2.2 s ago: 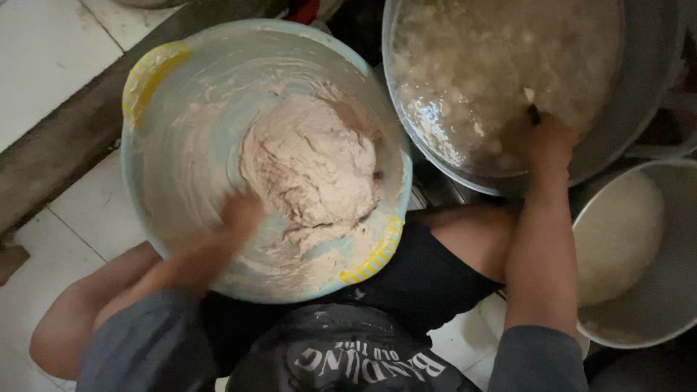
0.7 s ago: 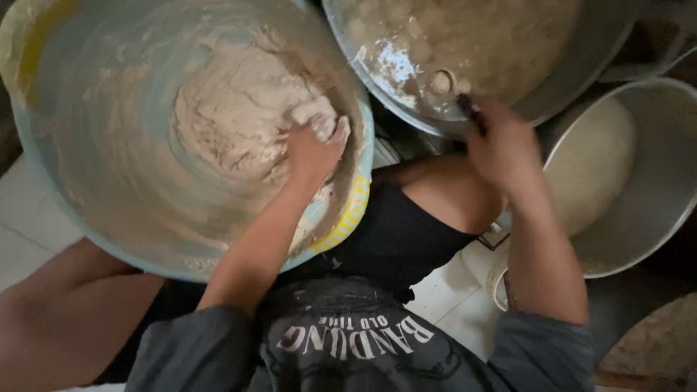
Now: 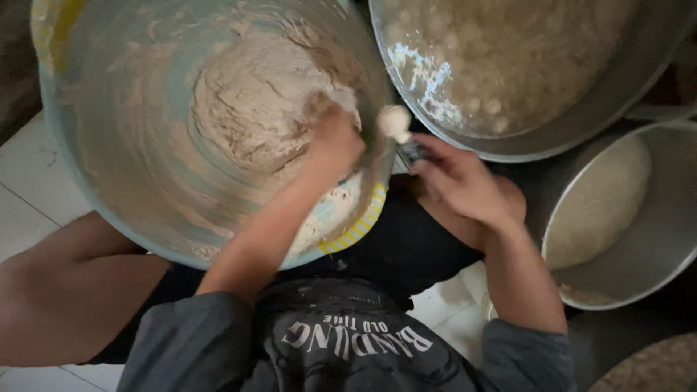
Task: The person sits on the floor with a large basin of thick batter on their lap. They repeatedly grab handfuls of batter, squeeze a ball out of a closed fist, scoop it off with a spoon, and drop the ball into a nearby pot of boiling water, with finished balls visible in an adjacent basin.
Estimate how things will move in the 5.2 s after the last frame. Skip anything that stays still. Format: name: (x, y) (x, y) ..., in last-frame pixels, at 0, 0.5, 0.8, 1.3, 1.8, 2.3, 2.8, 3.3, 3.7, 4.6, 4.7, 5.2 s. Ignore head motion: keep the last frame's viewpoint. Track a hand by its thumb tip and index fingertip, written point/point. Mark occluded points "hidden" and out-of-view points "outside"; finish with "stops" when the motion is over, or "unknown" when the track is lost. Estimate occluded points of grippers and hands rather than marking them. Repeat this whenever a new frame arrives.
white spoon with black handle: (406, 140) (534, 95) (519, 104) (395, 166) (472, 113) (544, 89) (401, 155) (470, 113) (411, 147) (511, 61) (518, 61) (405, 135)
thick beige batter: (267, 103) (297, 124) (264, 103) (270, 104) (268, 106) (270, 97) (268, 102) (263, 100) (264, 102) (270, 98) (269, 99) (264, 99)
right hand: (425, 163)/(416, 135) (533, 117)/(542, 97) (511, 136)/(517, 113) (409, 186)/(405, 159) (478, 141)/(475, 121) (533, 108)/(543, 93) (417, 178)/(412, 157) (484, 133)/(485, 110) (427, 170)/(424, 142) (510, 88)/(527, 69) (519, 84)/(531, 66) (421, 158)/(416, 129)

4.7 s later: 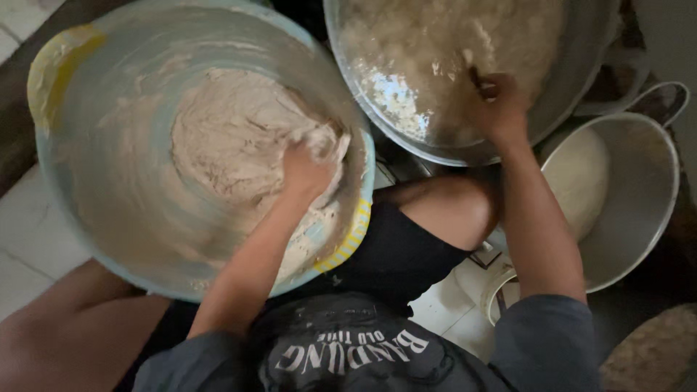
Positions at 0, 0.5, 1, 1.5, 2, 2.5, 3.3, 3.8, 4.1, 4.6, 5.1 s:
white spoon with black handle: (474, 74) (376, 154) (420, 86) (482, 48) (373, 143) (454, 117) (387, 161) (483, 96) (382, 156) (383, 111) (441, 25)
thick beige batter: (248, 136) (243, 138) (255, 136) (240, 138) (236, 138) (237, 140) (236, 139) (237, 143) (240, 143) (268, 149) (247, 145)
left hand: (341, 146)/(323, 146) (363, 142)/(354, 132) (296, 186)/(282, 197) (335, 150)/(328, 145) (356, 138)/(346, 132) (342, 143)/(320, 136) (351, 145)/(341, 137) (345, 145)/(338, 149) (361, 149)/(346, 150) (248, 143)/(222, 141) (319, 154)/(312, 145)
right hand: (478, 94)/(486, 77) (394, 173)/(386, 147) (435, 99)/(423, 89) (471, 65)/(483, 55) (392, 164)/(383, 139) (462, 142)/(462, 116) (409, 177)/(396, 156) (481, 123)/(479, 110) (408, 177)/(397, 150) (403, 124)/(389, 112) (443, 46)/(453, 27)

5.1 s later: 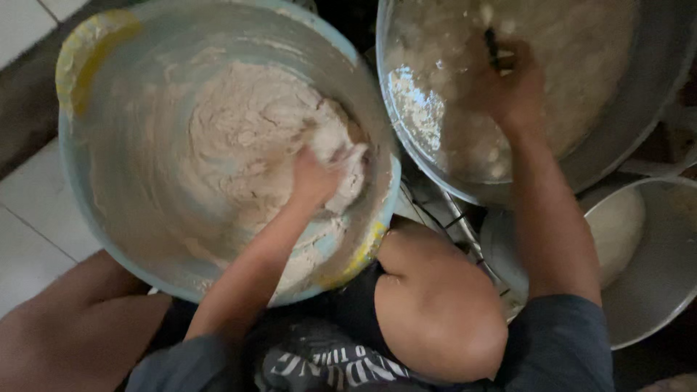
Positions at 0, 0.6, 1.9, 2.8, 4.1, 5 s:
white spoon with black handle: (490, 38) (385, 155) (424, 85) (382, 146) (438, 101) (543, 91)
thick beige batter: (267, 136) (264, 138) (289, 141) (257, 138) (287, 148) (284, 159)
left hand: (339, 155)/(333, 145) (367, 143)/(362, 139) (289, 97)/(249, 94) (370, 136)/(360, 127) (281, 110)/(246, 106) (219, 118)/(199, 115)
right hand: (489, 60)/(502, 41) (409, 176)/(400, 154) (441, 109)/(431, 95) (404, 169)/(397, 142) (455, 133)/(446, 110) (545, 111)/(548, 103)

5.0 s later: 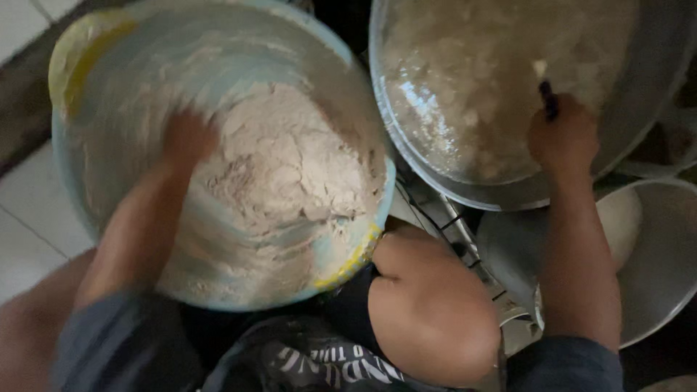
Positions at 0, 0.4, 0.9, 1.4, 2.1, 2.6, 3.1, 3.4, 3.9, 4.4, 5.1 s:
white spoon with black handle: (546, 91) (524, 115) (423, 173) (422, 176) (404, 181) (465, 123) (538, 78) (435, 158) (431, 147) (452, 143) (486, 123)
thick beige batter: (286, 158) (283, 148) (274, 141) (268, 140) (274, 145) (298, 152) (281, 144) (280, 147) (273, 144) (274, 147) (302, 151)
left hand: (222, 117)/(202, 114) (310, 218)/(307, 217) (387, 164)/(369, 160) (373, 167)/(355, 151) (387, 167)/(375, 163) (271, 115)/(230, 121) (368, 150)/(341, 137) (391, 151)/(376, 152) (370, 151)/(352, 142) (385, 153)/(371, 153) (285, 99)/(248, 99)
right hand: (547, 112)/(551, 104) (530, 133)/(543, 115) (451, 190)/(442, 170) (441, 199)/(435, 171) (419, 205)/(415, 173) (478, 152)/(469, 126) (533, 107)/(548, 89) (464, 179)/(457, 163) (448, 165)/(439, 149) (473, 166)/(466, 153) (489, 153)/(489, 125)

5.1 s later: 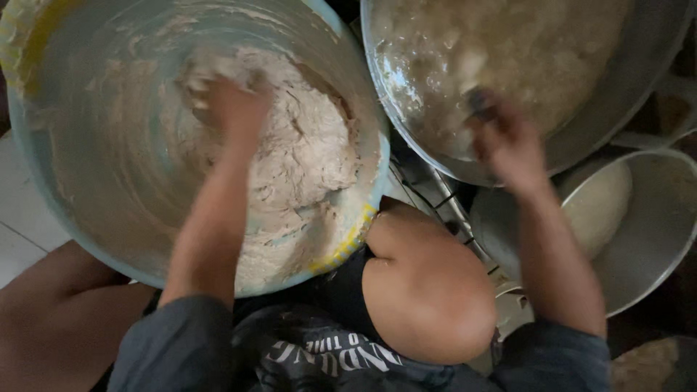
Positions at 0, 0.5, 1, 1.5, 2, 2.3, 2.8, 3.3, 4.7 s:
white spoon with black handle: (476, 96) (557, 69) (395, 161) (540, 75) (557, 114) (566, 118) (531, 100) (464, 132) (402, 165)
thick beige batter: (285, 131) (252, 128) (262, 129) (258, 131) (258, 131) (258, 131) (261, 121) (263, 134) (267, 134)
left hand: (265, 75)/(225, 76) (354, 113)/(340, 113) (378, 148)/(370, 137) (159, 82)/(149, 79) (359, 161)/(355, 157) (301, 229)/(303, 216) (284, 201)/(271, 198) (370, 157)/(357, 155) (372, 153)/(358, 146)
right hand: (478, 128)/(479, 98) (544, 94)/(557, 77) (412, 181)/(406, 152) (535, 101)/(544, 73) (556, 145)/(558, 132) (562, 152)/(567, 131) (529, 121)/(537, 104) (473, 164)/(470, 149) (412, 191)/(410, 169)

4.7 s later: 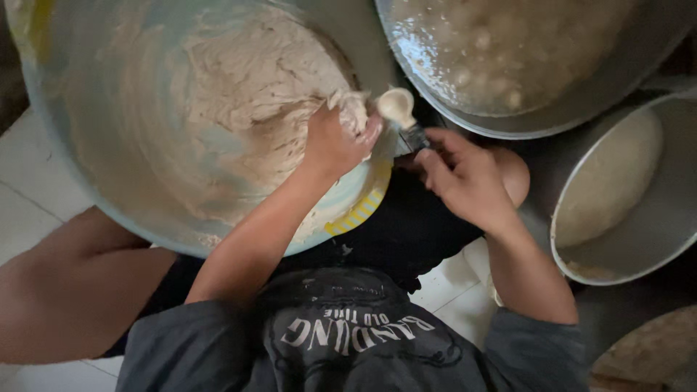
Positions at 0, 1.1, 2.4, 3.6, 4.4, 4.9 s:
white spoon with black handle: (409, 127) (537, 73) (417, 130) (542, 63) (477, 93) (451, 116)
left hand: (378, 116)/(364, 110) (367, 110)/(353, 111) (382, 121)/(369, 116) (378, 111)/(362, 111) (367, 112)/(340, 106) (377, 112)/(365, 115)
right hand: (421, 154)/(418, 132) (542, 96)/(551, 82) (439, 153)/(440, 126) (532, 94)/(538, 81) (480, 129)/(484, 95) (465, 136)/(462, 113)

